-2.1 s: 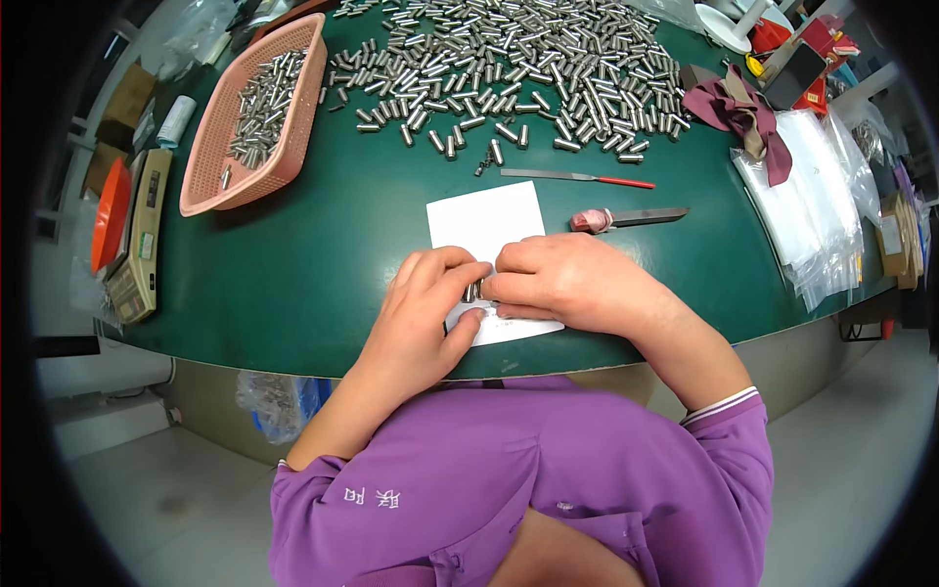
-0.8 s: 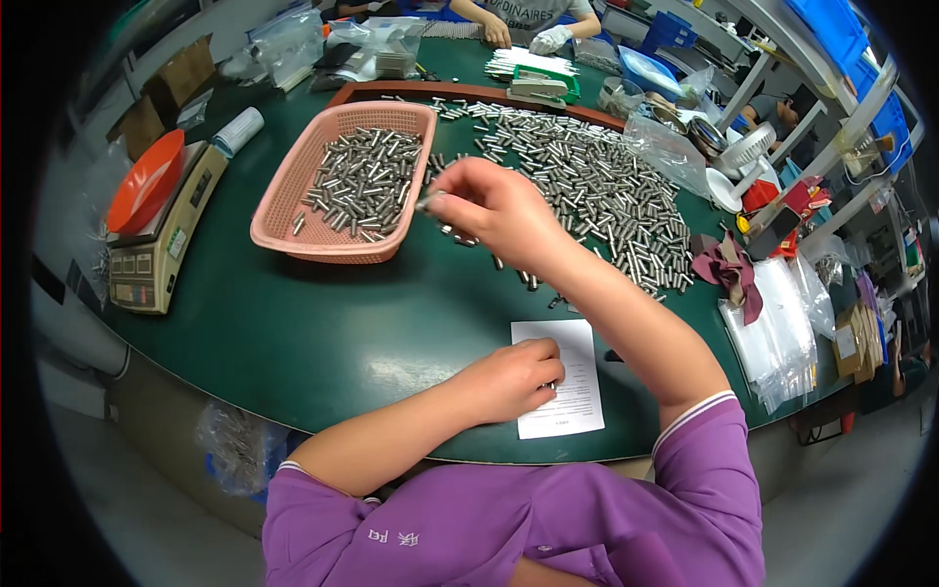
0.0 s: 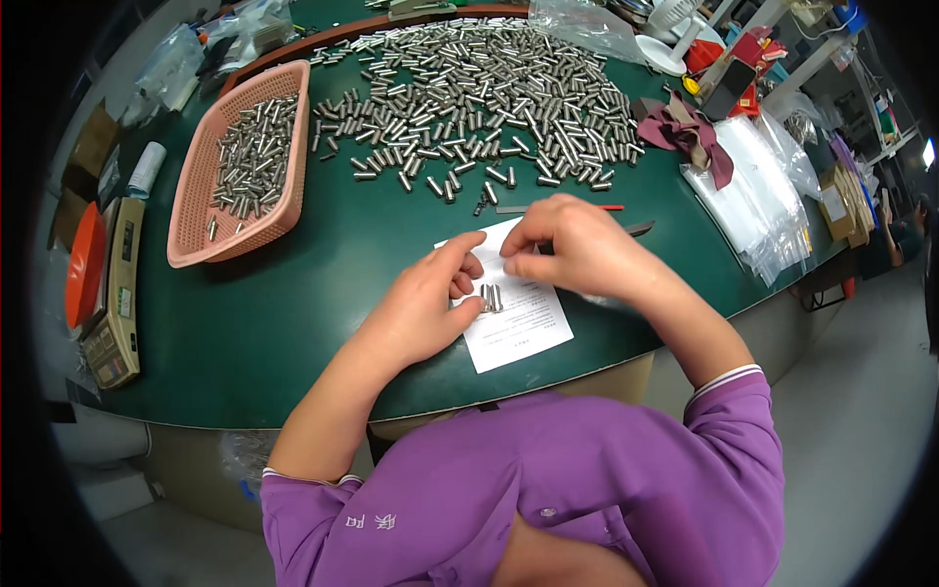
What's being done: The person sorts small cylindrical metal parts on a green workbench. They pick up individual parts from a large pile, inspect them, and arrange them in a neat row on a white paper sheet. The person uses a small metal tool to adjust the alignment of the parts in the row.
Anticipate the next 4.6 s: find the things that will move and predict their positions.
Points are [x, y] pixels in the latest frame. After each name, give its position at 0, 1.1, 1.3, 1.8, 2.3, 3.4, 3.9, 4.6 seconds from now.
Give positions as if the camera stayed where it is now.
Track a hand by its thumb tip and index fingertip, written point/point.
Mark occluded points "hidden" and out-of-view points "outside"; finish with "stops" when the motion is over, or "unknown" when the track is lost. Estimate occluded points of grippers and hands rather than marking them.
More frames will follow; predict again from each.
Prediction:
pair of steel pins: [491, 298] [494, 319] [481, 303] [431, 246] [418, 236] [440, 241] [258, 180] hidden
left hand: [474, 304]/[482, 239] [489, 328]/[500, 313] [474, 305]/[485, 298] [415, 224]/[434, 238] [396, 214]/[424, 229] [423, 223]/[442, 237] [266, 178]/[262, 165] [361, 208]/[363, 181]
right hand: [520, 270]/[514, 253] [544, 246]/[552, 227] [540, 248]/[543, 227] [536, 249]/[535, 230] [526, 251]/[526, 233] [508, 264]/[515, 251] [510, 270]/[507, 255] [608, 132]/[605, 119]

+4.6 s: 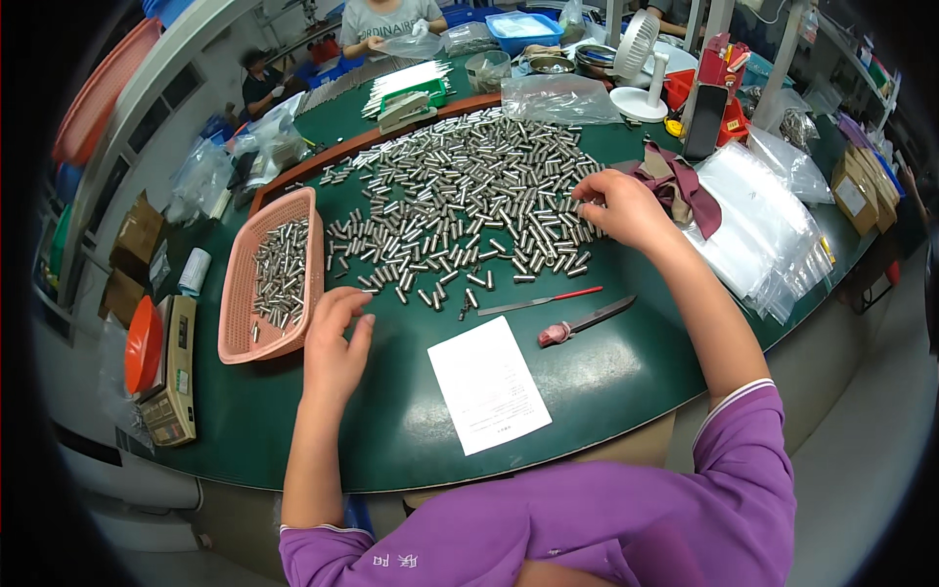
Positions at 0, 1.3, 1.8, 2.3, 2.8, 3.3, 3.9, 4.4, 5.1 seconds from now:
handful of steel pins: hidden hidden [464, 172] [470, 370] [481, 369] [482, 371] [478, 370] [483, 370] [483, 376]
left hand: [367, 320]/[365, 299] [418, 347]/[419, 330] [407, 336]/[404, 311] [466, 388]/[462, 344] [481, 389]/[477, 347] [460, 395]/[473, 363] [448, 386]/[467, 366] [448, 382]/[458, 372] [467, 394]/[472, 371]
right hand: [584, 210]/[581, 197] [429, 164]/[435, 151] [458, 182]/[467, 172] [485, 380]/[469, 349] [519, 374]/[486, 349] [540, 368]/[529, 357] [526, 382]/[505, 375] [519, 354]/[509, 350] [520, 363]/[509, 360]

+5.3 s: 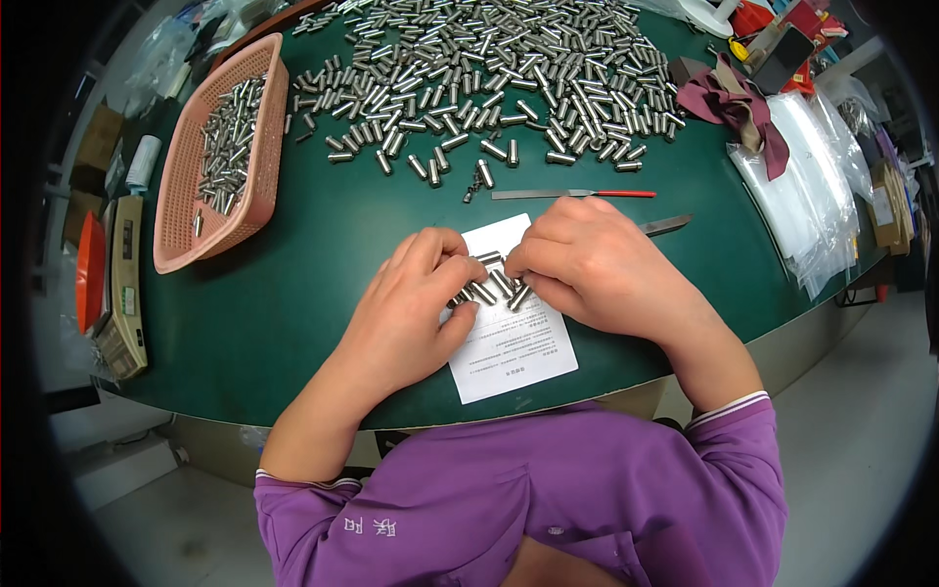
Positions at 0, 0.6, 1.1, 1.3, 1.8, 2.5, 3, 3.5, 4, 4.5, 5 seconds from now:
flat metal blade tool with pink taped handle: [651, 227] [651, 227] [651, 227] [651, 227] [651, 227] [651, 227] [651, 227] [651, 227] [628, 237] [609, 245] [697, 218]
handful of steel pins: [491, 285] [490, 280] [472, 282] [472, 280] [466, 288] [470, 290] [493, 285] [492, 286] [519, 275] [523, 276] [511, 310]
left hand: [463, 307]/[475, 280] [483, 312]/[459, 296] [465, 312]/[468, 251] [464, 311]/[470, 239] [445, 306]/[455, 238] [449, 300]/[459, 262] [465, 320]/[472, 255] [460, 322]/[473, 253] [457, 299]/[515, 280] [455, 334]/[510, 281] [472, 271]/[500, 251]
right hand: [538, 286]/[524, 274] [556, 279]/[547, 268] [512, 319]/[495, 301] [526, 301]/[513, 288] [514, 297]/[497, 278] [513, 318]/[493, 294] [531, 303]/[510, 259] [534, 296]/[515, 257] [572, 217]/[559, 203] [583, 246]/[577, 228] [574, 165]/[570, 133]

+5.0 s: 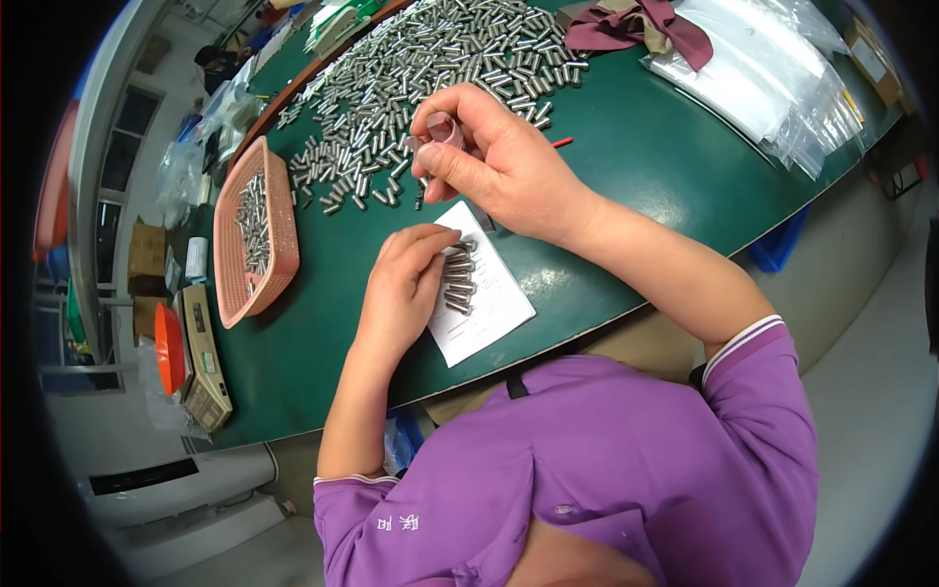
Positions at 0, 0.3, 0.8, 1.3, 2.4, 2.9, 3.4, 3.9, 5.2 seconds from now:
flat metal blade tool with pink taped handle: [449, 147] [425, 158] [443, 201] [434, 199] [441, 199] [449, 200] [441, 204] [453, 206] hidden
left hand: [438, 261]/[453, 238] [450, 251]/[448, 246] [449, 254]/[447, 253] [449, 254]/[444, 254] [447, 267]/[449, 249] [451, 262]/[449, 244] [451, 262]/[447, 248] [456, 267]/[453, 240] [454, 271]/[446, 266]
right hand: [420, 155]/[417, 134] [399, 166]/[400, 151] [413, 99]/[468, 190] [421, 105]/[463, 203] [413, 107]/[458, 205] [420, 104]/[460, 202] [416, 112]/[460, 206] [423, 104]/[464, 201] [409, 131]/[452, 217]

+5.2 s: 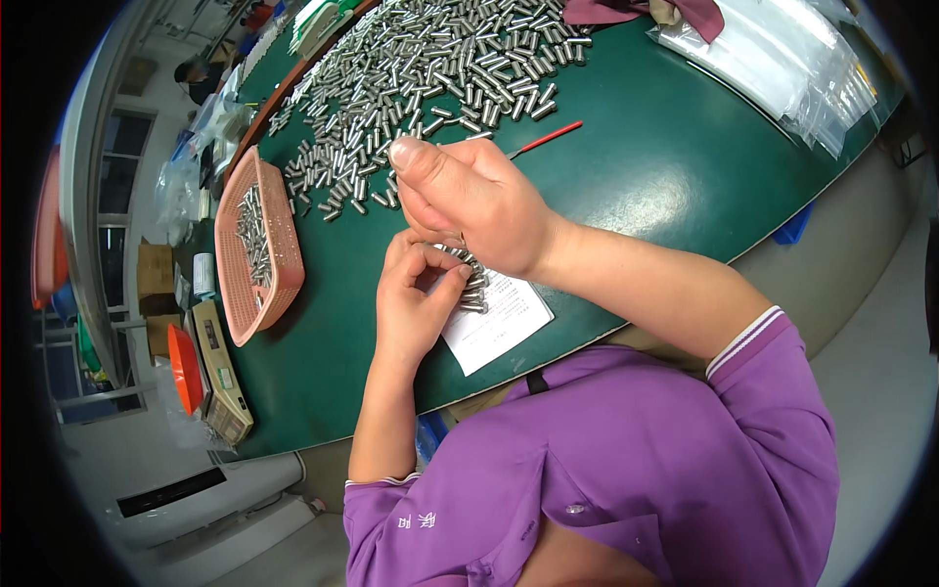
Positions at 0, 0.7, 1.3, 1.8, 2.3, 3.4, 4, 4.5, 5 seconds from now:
flat metal blade tool with pink taped handle: hidden hidden hidden [466, 258] [465, 261] [489, 270] [490, 268] [479, 266] [497, 272]
left hand: [465, 272]/[455, 267] [463, 270]/[452, 263] [465, 280]/[455, 275] [468, 277]/[460, 275] [463, 289]/[456, 278] [480, 289]/[472, 287] [478, 288]/[467, 287] [480, 289]/[467, 285] [481, 304]/[472, 296]
right hand: [395, 135]/[454, 226] [391, 152]/[441, 234] [405, 140]/[451, 228] [418, 138]/[457, 231] [409, 123]/[453, 220] [457, 133]/[495, 252] [465, 117]/[495, 238] [436, 134]/[475, 237] [466, 122]/[506, 240]

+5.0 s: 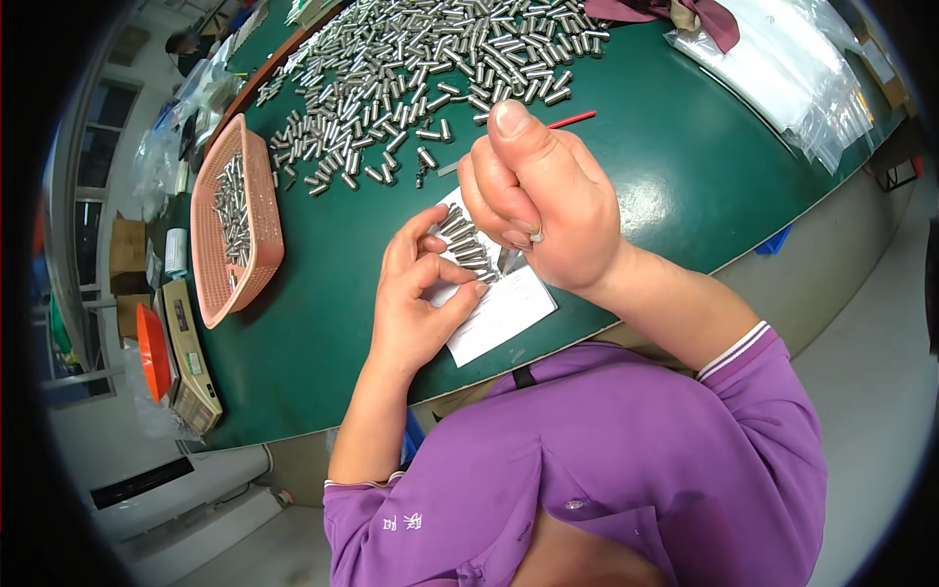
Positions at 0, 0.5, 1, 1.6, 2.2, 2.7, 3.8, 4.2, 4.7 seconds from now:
flat metal blade tool with pink taped handle: [516, 252] [513, 259] [546, 227] [624, 159] stops
handful of steel pins: [471, 248] [471, 248] [471, 248] [471, 248] [471, 248] [471, 248] [486, 275] [464, 280] [464, 280]
single steel pin: hidden hidden [485, 281] [485, 281] [487, 279] [494, 207] [486, 192] [470, 195] [444, 195]
left hand: [475, 291]/[467, 282] [480, 293]/[468, 284] [477, 293]/[463, 272] [480, 293]/[448, 215] [480, 289]/[444, 206] [492, 280]/[437, 180] [484, 296]/[503, 262] [476, 223]/[462, 173] [454, 210]/[445, 169]
right hand: [508, 86]/[533, 217] [509, 100]/[525, 232] [444, 150]/[501, 201] [503, 225]/[492, 211] [510, 254]/[500, 249] [527, 215]/[524, 204] [510, 199]/[496, 175] [487, 207]/[484, 165] [512, 150]/[511, 138]

